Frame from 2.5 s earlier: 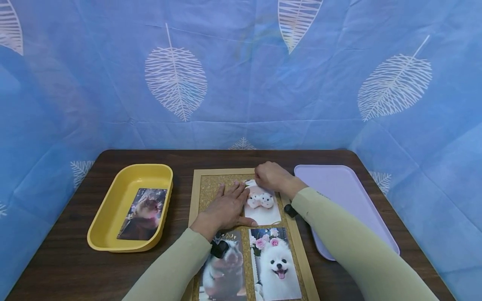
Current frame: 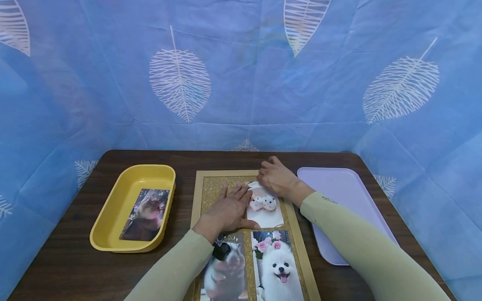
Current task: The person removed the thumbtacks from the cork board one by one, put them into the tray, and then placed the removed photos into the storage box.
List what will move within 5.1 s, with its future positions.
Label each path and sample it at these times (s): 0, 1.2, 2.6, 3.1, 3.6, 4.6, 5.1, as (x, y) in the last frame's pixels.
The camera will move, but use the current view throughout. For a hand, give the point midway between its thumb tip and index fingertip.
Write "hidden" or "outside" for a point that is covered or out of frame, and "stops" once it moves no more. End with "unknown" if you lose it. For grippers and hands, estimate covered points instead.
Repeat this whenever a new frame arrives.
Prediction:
right hand: (269, 180) (266, 180) (266, 182) (265, 182) (266, 180) (330, 200) (333, 206)

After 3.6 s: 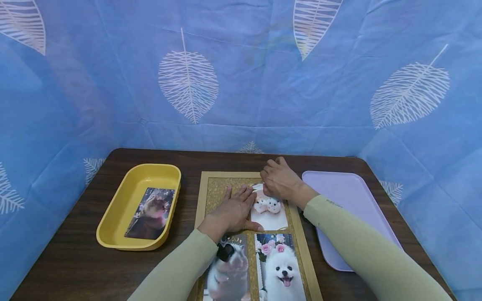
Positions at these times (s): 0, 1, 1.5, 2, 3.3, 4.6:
right hand: (271, 182) (335, 204) (338, 211) (316, 210) (285, 223) (284, 224)

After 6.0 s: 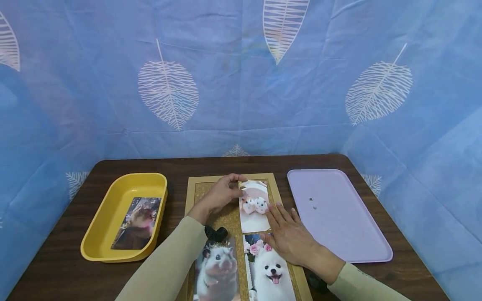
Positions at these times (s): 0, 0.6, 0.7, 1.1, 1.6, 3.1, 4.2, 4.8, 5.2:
photo of two white animals on pink: (255, 206) (256, 205) (254, 205) (249, 201) (240, 192) (125, 200) (135, 220) (134, 223) (132, 225)
left hand: (252, 187) (252, 188) (252, 188) (246, 184) (235, 175) (127, 180) (138, 202) (140, 205) (135, 205)

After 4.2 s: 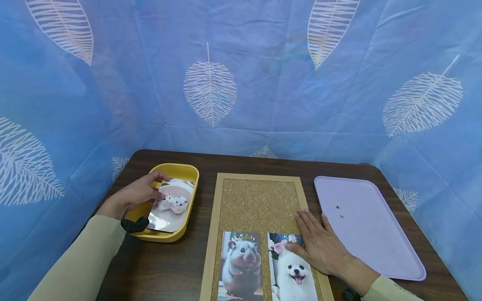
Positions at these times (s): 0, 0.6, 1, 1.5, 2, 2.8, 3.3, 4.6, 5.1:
left hand: (173, 190) (175, 193) (170, 192) (172, 184) (190, 188) (229, 233) (241, 249) (241, 255) (240, 259)

